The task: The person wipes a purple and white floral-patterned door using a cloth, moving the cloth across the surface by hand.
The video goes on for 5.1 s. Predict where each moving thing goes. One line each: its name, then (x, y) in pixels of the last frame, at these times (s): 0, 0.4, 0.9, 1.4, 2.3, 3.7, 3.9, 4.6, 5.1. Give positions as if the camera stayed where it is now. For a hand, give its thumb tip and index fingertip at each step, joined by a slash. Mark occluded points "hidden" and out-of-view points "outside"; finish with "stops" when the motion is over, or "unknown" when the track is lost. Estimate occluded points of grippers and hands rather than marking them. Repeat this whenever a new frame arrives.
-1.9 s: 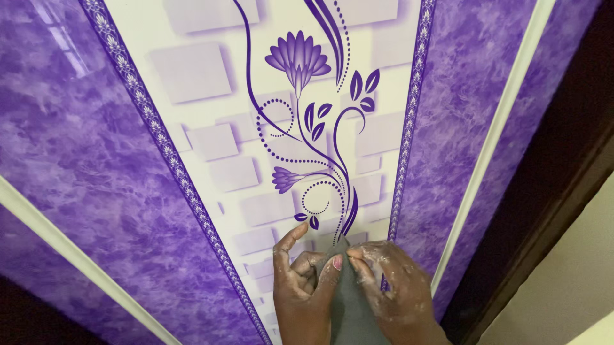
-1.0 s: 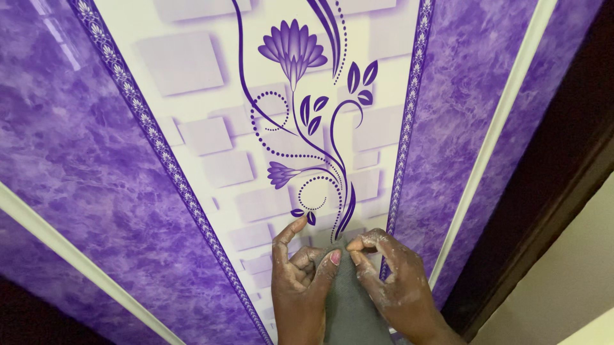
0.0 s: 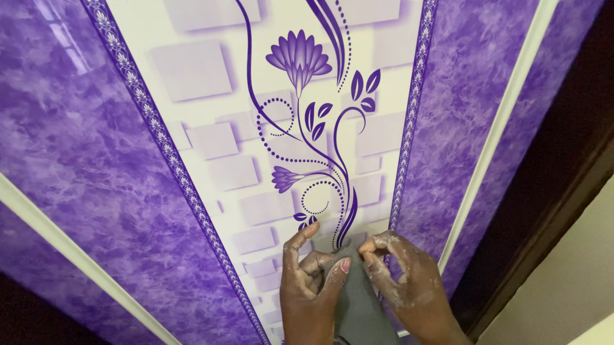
gray cleaning cloth: (357, 307) (349, 297) (350, 289) (351, 279) (345, 153) (138, 177) (205, 40) (487, 176) (242, 40)
left hand: (346, 264)/(312, 223) (349, 269)/(333, 232) (316, 261)/(307, 243) (322, 257)/(321, 245) (196, 246)/(144, 227) (101, 299)/(50, 275) (151, 268)/(98, 244) (214, 251)/(179, 230) (212, 252)/(180, 229)
right hand: (368, 264)/(373, 240) (360, 271)/(348, 242) (369, 244)/(367, 230) (380, 238)/(380, 220) (310, 172)/(320, 149) (95, 220)/(38, 181) (141, 70)/outside (462, 155)/(472, 146) (170, 0)/outside

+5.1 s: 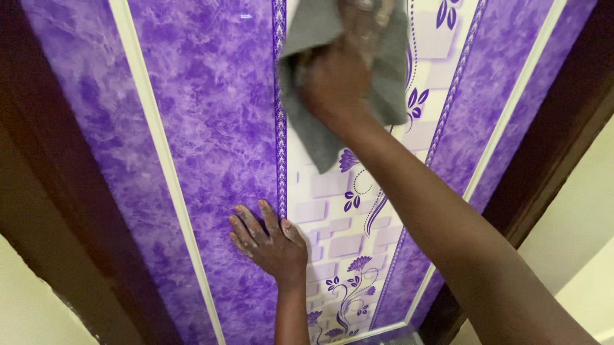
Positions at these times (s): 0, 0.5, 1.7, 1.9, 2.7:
gray cleaning cloth: (342, 72) (232, 163) (484, 189) (462, 148) (343, 162)
left hand: (283, 221)/(261, 201) (279, 222)/(262, 214) (298, 81)/(289, 36) (293, 74)/(284, 29) (288, 73)/(280, 35)
right hand: (304, 43)/(321, 13) (194, 203)/(157, 156) (463, 173)/(490, 147) (433, 140)/(451, 123) (316, 187)/(299, 157)

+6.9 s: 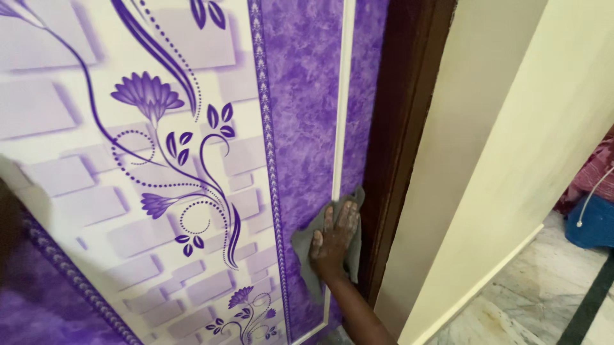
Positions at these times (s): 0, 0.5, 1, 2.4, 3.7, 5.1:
gray cleaning cloth: (329, 240) (275, 140) (178, 320) outside (277, 82) outside
right hand: (318, 226)/(331, 201) (241, 140)/(258, 122) (179, 343)/outside outside (238, 57)/(251, 5) outside

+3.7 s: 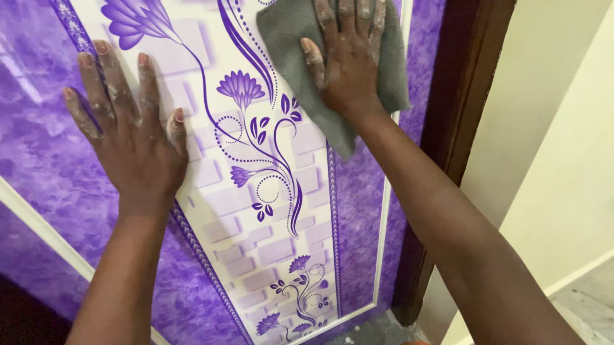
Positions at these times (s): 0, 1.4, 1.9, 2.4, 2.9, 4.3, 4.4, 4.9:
gray cleaning cloth: (336, 62) (128, 275) (269, 307) (309, 177) (393, 162) (339, 181) (334, 145) (101, 159)
right hand: (303, 40)/outside (125, 300)/(103, 271) (248, 324)/(223, 325) (289, 201)/(276, 171) (374, 155)/(387, 129) (316, 189)/(315, 154) (306, 151)/(312, 109) (63, 194)/(10, 146)

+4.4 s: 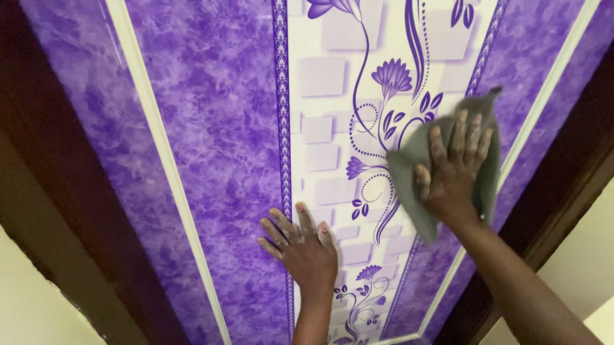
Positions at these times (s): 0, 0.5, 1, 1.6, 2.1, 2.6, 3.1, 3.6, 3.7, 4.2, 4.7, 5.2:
gray cleaning cloth: (449, 165) (263, 139) (276, 94) (481, 54) (535, 156) (331, 53) (169, 44) (149, 173) (156, 201) (194, 89) (386, 49) (533, 89)
left hand: (323, 224)/(299, 204) (353, 231)/(324, 208) (354, 229)/(322, 206) (349, 224)/(320, 201) (335, 234)/(307, 214) (347, 231)/(325, 209) (351, 234)/(321, 206) (341, 233)/(320, 209) (337, 231)/(316, 210) (343, 228)/(319, 202) (330, 227)/(289, 189) (326, 226)/(285, 190)
right hand: (418, 166)/(433, 129) (225, 162)/(212, 116) (255, 151)/(224, 97) (452, 47)/outside (516, 130)/(552, 98) (295, 40)/outside (97, 22)/outside (116, 207)/(96, 156) (132, 242)/(106, 192) (167, 150)/(133, 80) (356, 21)/outside (499, 56)/(536, 10)

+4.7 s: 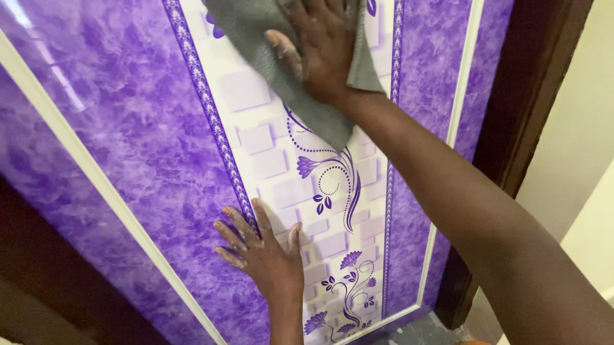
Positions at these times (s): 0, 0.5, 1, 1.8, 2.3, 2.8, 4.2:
gray cleaning cloth: (307, 53) (448, 63) (455, 104) (277, 81) (63, 150) (128, 98) (434, 147)
left hand: (300, 227)/(252, 200) (296, 227)/(248, 202) (293, 230)/(243, 204) (292, 226)/(248, 200) stops
right hand: (271, 33)/outside (413, 39)/outside (439, 85)/(458, 51) (238, 75)/(243, 17) outside (80, 126)/(36, 60) (414, 121)/(435, 98)

